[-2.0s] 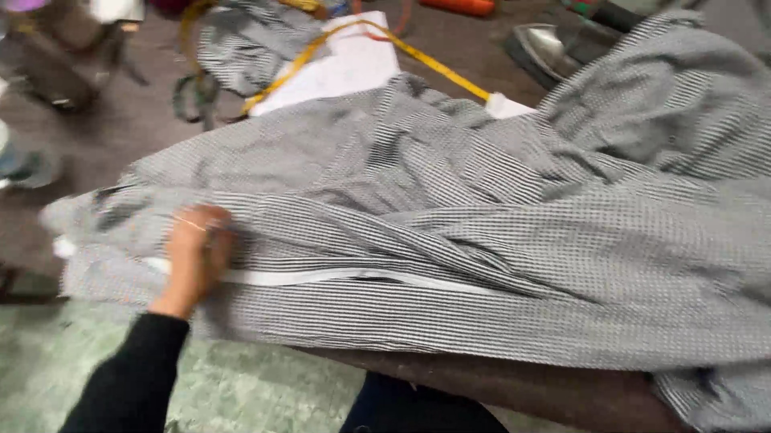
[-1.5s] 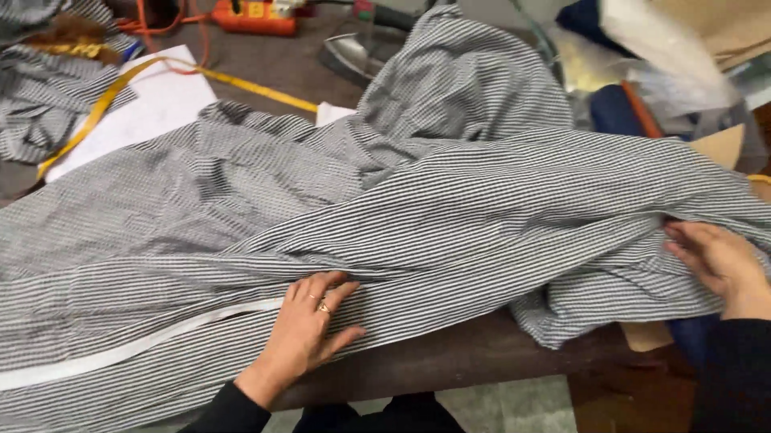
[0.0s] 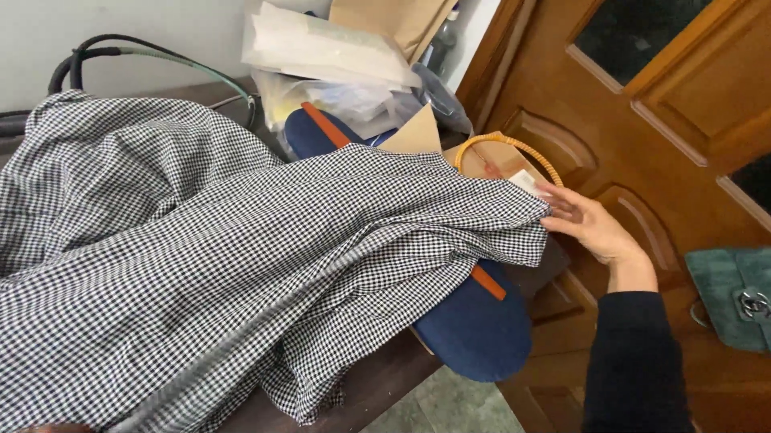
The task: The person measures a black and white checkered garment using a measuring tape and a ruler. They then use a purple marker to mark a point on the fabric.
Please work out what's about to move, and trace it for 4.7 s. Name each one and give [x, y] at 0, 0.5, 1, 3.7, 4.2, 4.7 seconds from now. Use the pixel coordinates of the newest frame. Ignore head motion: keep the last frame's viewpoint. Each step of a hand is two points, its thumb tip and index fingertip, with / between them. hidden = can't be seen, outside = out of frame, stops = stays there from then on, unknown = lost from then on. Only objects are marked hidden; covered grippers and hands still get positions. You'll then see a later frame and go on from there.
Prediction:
black and white checkered garment: [181, 277] [193, 277] [209, 280] [233, 259] [233, 276] [226, 269]
right hand: [543, 223]/[538, 183] [547, 212]/[541, 191] [557, 197]/[550, 191] [519, 214]/[523, 217] [453, 296]/[458, 278] [491, 317]/[491, 313]

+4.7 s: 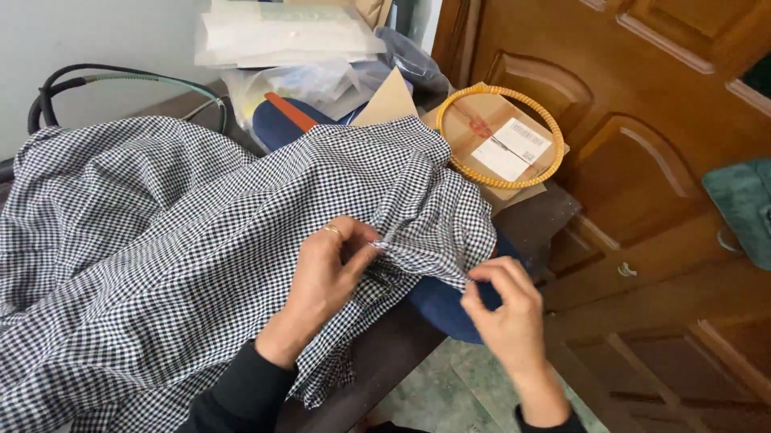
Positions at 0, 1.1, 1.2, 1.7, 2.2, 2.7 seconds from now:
black and white checkered garment: [181, 277] [187, 264] [191, 256] [208, 264] [192, 272] [187, 274]
left hand: [379, 248]/[376, 245] [388, 243]/[375, 237] [441, 238]/[400, 227] [381, 217]/[376, 225] [347, 240]/[358, 234] [359, 253]/[397, 225]
right hand: [470, 283]/[469, 279] [441, 305]/[483, 273] [449, 302]/[485, 280] [485, 277]/[456, 280] [460, 293]/[464, 291] [428, 286]/[448, 253]

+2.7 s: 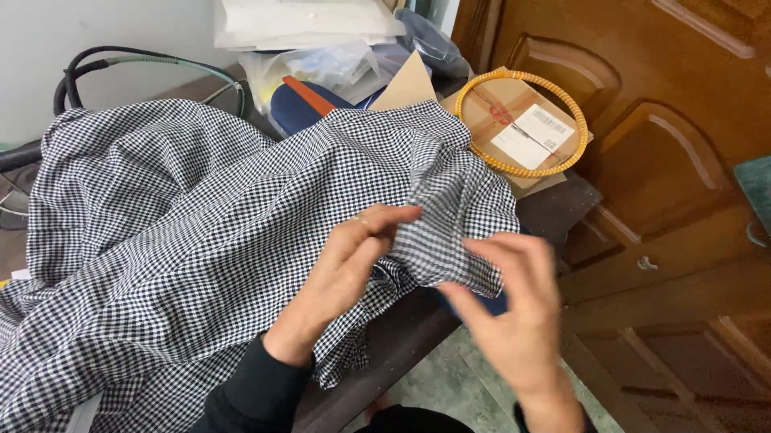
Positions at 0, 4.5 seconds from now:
black and white checkered garment: [211, 259] [232, 297]
left hand: [381, 241]/[419, 214] outside

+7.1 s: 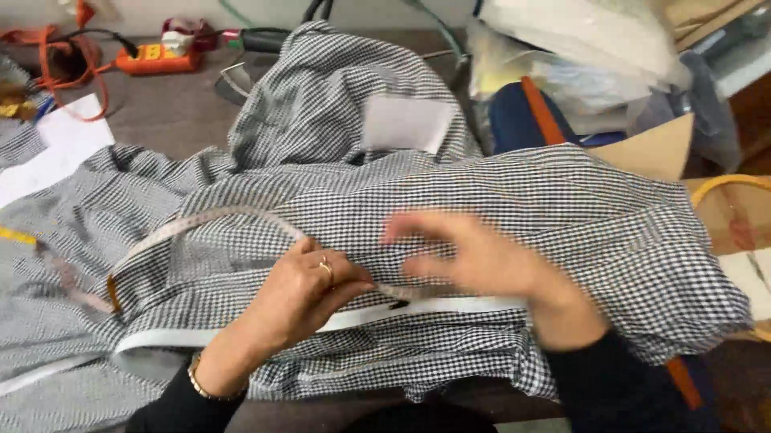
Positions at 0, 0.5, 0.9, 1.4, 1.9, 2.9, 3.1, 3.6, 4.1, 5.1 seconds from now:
black and white checkered garment: [325, 235] [325, 235] [449, 201] [493, 198] [520, 196] [531, 193] [537, 191] [546, 190] [534, 187] [528, 189]
yellow and pink measuring tape: [181, 225] [343, 229] [432, 224] [475, 226] [495, 232] [519, 231] [529, 230] [523, 226] [501, 228] [496, 227]
small white paper note: [407, 124] [383, 111] stops
left hand: [369, 288]/[366, 286] [501, 320]/[508, 292] [609, 216]/[606, 220] [700, 230]/[683, 234] [706, 249]/[695, 251] [724, 241]/[729, 236] [727, 238]/[731, 234] [732, 236]/[731, 228] [709, 233]/[711, 233] [705, 240]/[709, 238]
right hand: [411, 258]/[390, 220] [534, 305]/[533, 311] [699, 203]/[704, 219] [708, 250]/[707, 254] [730, 261]/[711, 252] [709, 316]/[722, 311] [726, 318]/[732, 309] [725, 255]/[717, 258] [715, 252]/[709, 249] [719, 253]/[709, 249]

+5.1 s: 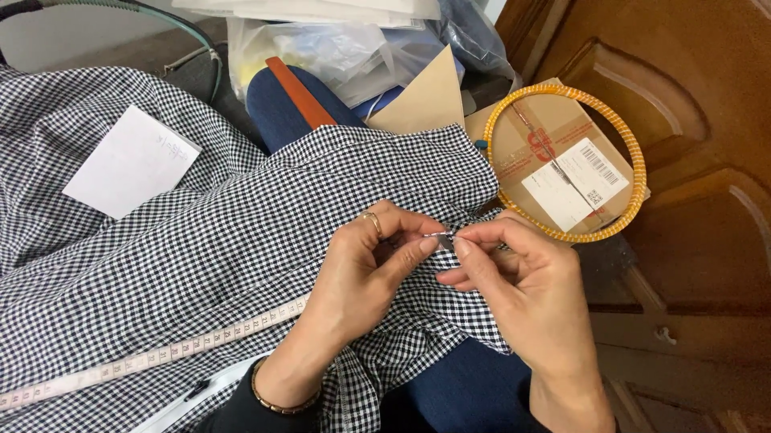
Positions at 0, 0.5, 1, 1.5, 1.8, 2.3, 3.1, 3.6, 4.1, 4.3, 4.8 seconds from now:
black and white checkered garment: [205, 271] [204, 275] [209, 281] [206, 276] [210, 276] [204, 281] [201, 272] [196, 276] [195, 275] stops
yellow and pink measuring tape: [151, 357] [149, 362] [146, 367] [144, 366] [148, 364] [142, 370] [146, 367] [141, 369] stops
left hand: [437, 242]/[444, 234] [421, 250]/[430, 243] [412, 257]/[429, 242] [422, 251]/[424, 244] [424, 251]/[425, 244] [418, 247]/[406, 236] [437, 241]/[433, 242] [436, 239]/[430, 241] [415, 240]/[423, 247] [432, 250]/[423, 247] [433, 250]/[432, 237]
right hand: [459, 248]/[455, 242] [454, 275]/[447, 262] [449, 272]/[444, 260] [451, 251]/[453, 250] [446, 257]/[449, 260] [443, 254]/[449, 261] [452, 242]/[442, 248] stops

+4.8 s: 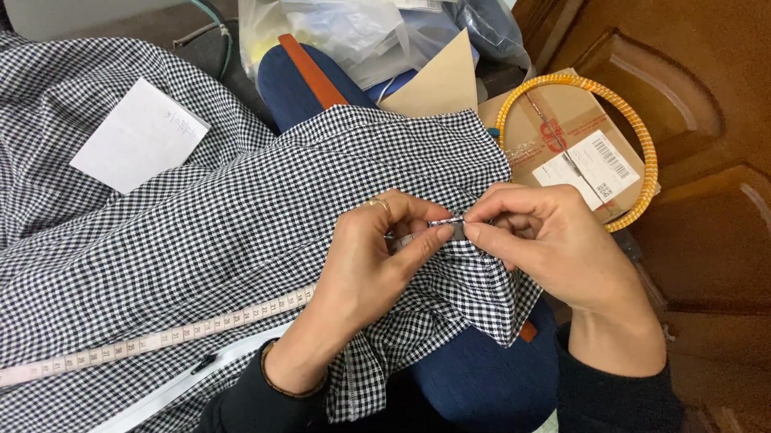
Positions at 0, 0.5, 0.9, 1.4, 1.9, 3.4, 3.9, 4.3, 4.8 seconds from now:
black and white checkered garment: [205, 253] [204, 251] [206, 252] [199, 262] [195, 275] [67, 364] [80, 353] [69, 376] [20, 381]
yellow and pink measuring tape: [151, 342] [144, 343] [140, 344] [122, 338] [73, 367] outside outside outside outside
left hand: [450, 233]/[450, 221] [446, 229]/[450, 223] [445, 225]/[447, 222] [369, 230]/[369, 214] [299, 306]/[295, 283] [109, 376]/[95, 371] [110, 373]/[92, 369] [111, 371]/[105, 362] [114, 356]/[111, 355]
right hand: [465, 232]/[460, 230] [466, 232]/[458, 230] [456, 232]/[456, 227] [484, 220]/[483, 221] [506, 218]/[509, 218] unknown

